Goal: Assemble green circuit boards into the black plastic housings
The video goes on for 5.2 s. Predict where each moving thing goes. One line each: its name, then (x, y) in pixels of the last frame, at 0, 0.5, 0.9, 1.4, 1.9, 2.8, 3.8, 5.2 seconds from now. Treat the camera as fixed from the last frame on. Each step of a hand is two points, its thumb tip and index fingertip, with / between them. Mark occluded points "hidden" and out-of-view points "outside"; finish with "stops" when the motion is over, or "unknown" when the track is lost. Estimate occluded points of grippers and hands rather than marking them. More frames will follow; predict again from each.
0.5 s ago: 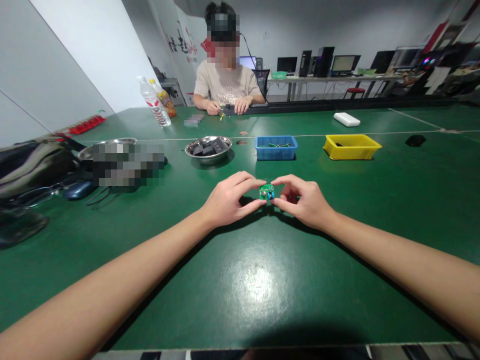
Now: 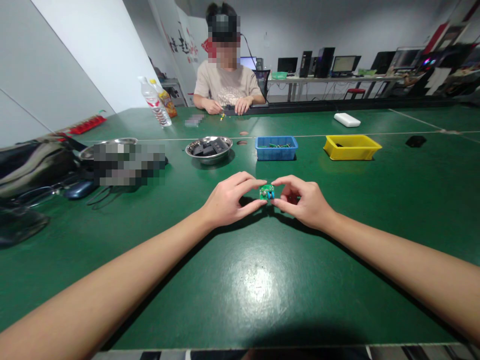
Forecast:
green circuit board: (267, 192) (269, 191) (269, 191) (270, 188) (269, 195) (269, 193) (265, 197) (254, 181)
left hand: (266, 202)/(266, 186) (265, 201)/(265, 185) (266, 200)/(263, 188) (260, 192)/(261, 193) (262, 195)/(261, 198) (262, 198)/(261, 197) (262, 200)/(265, 192) (262, 206)/(265, 197)
right hand: (272, 202)/(271, 188) (273, 202)/(273, 189) (273, 200)/(271, 188) (271, 196)/(273, 193) (271, 190)/(281, 210) (271, 197)/(276, 202) (274, 206)/(272, 203) (283, 198)/(285, 203)

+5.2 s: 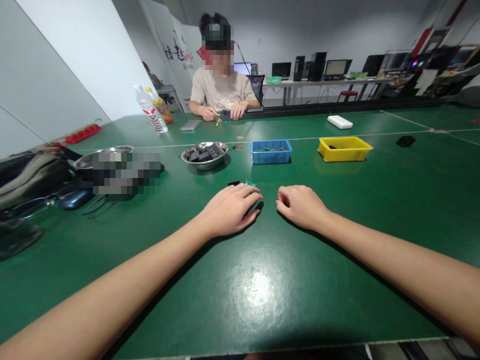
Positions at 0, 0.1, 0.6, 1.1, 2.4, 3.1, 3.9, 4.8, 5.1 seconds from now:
yellow plastic bin: (344, 149) (344, 149) (346, 148) (337, 150) (265, 173) (254, 183) (253, 186) (253, 186) (259, 180)
black rectangular plastic frame: hidden hidden hidden hidden (264, 169) hidden hidden (256, 195) (252, 190)
left hand: (258, 209)/(261, 200) (253, 199)/(253, 187) (245, 195)/(239, 184) (247, 195)/(237, 175) (270, 213)/(270, 196) (260, 204)/(267, 191) (251, 191)/(254, 189) (255, 195)/(252, 199) (247, 196)/(245, 200)
right hand: (279, 201)/(281, 205) (279, 201)/(282, 206) (322, 164)/(334, 146) (325, 162)/(331, 159) (276, 205)/(282, 203) (274, 210)/(279, 210) (272, 212)/(279, 212) (273, 213)/(280, 211) (275, 210)/(280, 207)

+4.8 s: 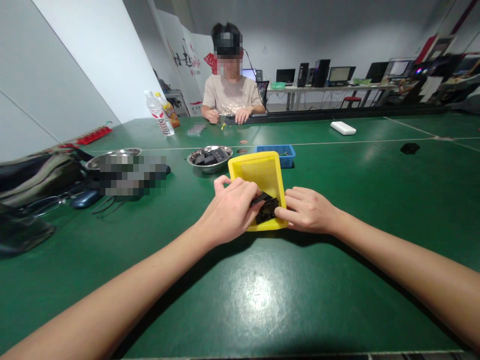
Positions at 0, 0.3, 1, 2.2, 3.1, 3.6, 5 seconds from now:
yellow plastic bin: (258, 190) (264, 184) (350, 157) stops
black square housing cover: hidden (248, 202) (267, 221) (270, 211) (269, 211) (270, 213) (274, 216)
black rectangular plastic frame: (260, 199) (256, 194) (272, 220) (296, 189) (292, 191) (292, 191) hidden
left hand: (259, 199)/(255, 203) (252, 200)/(249, 204) (272, 226)/(269, 223) (268, 215)/(268, 212) (268, 209)/(267, 219) (269, 209)/(268, 222) (270, 225)/(270, 207)
right hand: (276, 217)/(283, 215) (278, 215)/(283, 211) (329, 169)/(337, 160) (298, 187)/(294, 186) (275, 221)/(262, 205) (272, 223)/(265, 206) (280, 214)/(274, 211)

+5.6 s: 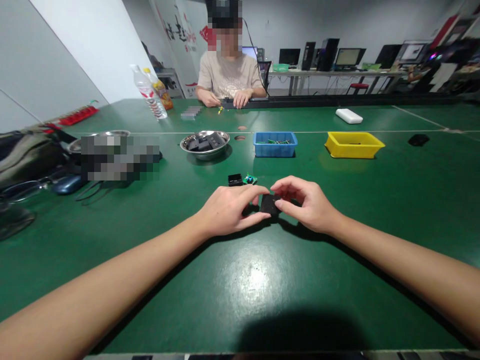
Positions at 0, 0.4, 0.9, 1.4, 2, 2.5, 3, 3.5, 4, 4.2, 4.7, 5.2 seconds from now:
black square housing cover: (269, 205) (268, 198) (270, 197) (269, 197) (270, 197) (270, 197) (270, 197) (271, 195) (263, 197) (265, 200) (271, 194) (270, 195)
left hand: (268, 216)/(267, 197) (266, 210)/(264, 192) (266, 210)/(265, 191) (266, 210)/(266, 190) (265, 210)/(266, 191) (265, 210)/(266, 191) (265, 209)/(266, 191) (270, 207)/(270, 189) (268, 207)/(270, 189) (271, 209)/(273, 191) (266, 205)/(266, 188) (265, 205)/(265, 190)
right hand: (275, 205)/(271, 194) (272, 212)/(270, 194) (273, 210)/(270, 192) (273, 209)/(270, 191) (274, 210)/(269, 192) (274, 209)/(271, 191) (274, 209)/(271, 190) (272, 209)/(268, 193) (273, 203)/(274, 202) (272, 204)/(276, 212) (275, 198)/(282, 207) (275, 199)/(280, 207)

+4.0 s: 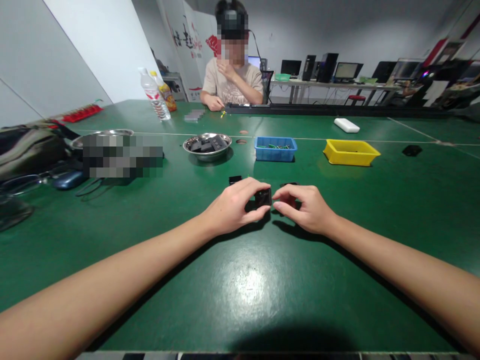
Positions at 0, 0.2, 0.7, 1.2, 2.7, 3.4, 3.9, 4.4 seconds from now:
black square housing cover: (263, 198) (265, 201) (271, 196) (270, 197) (273, 190) stops
black rectangular plastic frame: (290, 184) (290, 184) (290, 184) (290, 184) (290, 184) (300, 185) (303, 175) (302, 175)
left hand: (268, 208)/(270, 191) (271, 211)/(273, 193) (265, 206)/(266, 190) (264, 206)/(265, 192) (252, 192)/(252, 176) (254, 196)/(253, 184) (254, 195)/(247, 187) (255, 194)/(247, 189)
right hand: (273, 205)/(273, 205) (271, 206)/(275, 214) (274, 200)/(282, 210) (275, 202)/(279, 209) (277, 195)/(275, 184) (295, 191)/(289, 181) (303, 166)/(301, 168) (303, 166)/(300, 170)

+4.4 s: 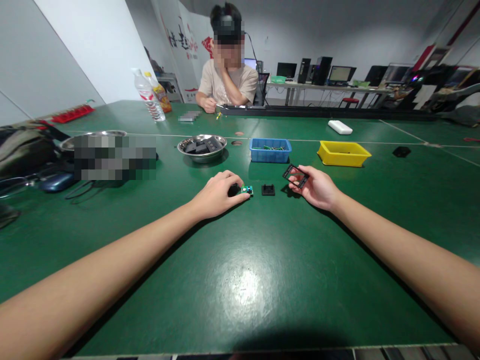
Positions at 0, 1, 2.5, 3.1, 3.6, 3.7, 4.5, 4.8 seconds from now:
green circuit board: (247, 190) (249, 194) (249, 192) (250, 192) (267, 209) (271, 210) (277, 205) (277, 205)
black box-shaped housing: (234, 190) (235, 191) (236, 192) (236, 193) (252, 209) (253, 206) stops
black rectangular plastic frame: (295, 176) (294, 179) (291, 187) stops
left hand: (250, 195)/(242, 190) (247, 195)/(246, 188) (246, 196)/(247, 192) (246, 195)/(248, 194) (261, 215)/(264, 207) (259, 216)/(263, 195) (254, 212)/(253, 200) (254, 212)/(255, 199)
right hand: (297, 167)/(294, 171) (293, 167)/(291, 174) (287, 189)/(285, 185) (289, 190)/(282, 187) (267, 218)/(258, 207) (270, 214)/(263, 209) (273, 212)/(268, 206) (273, 211)/(268, 206)

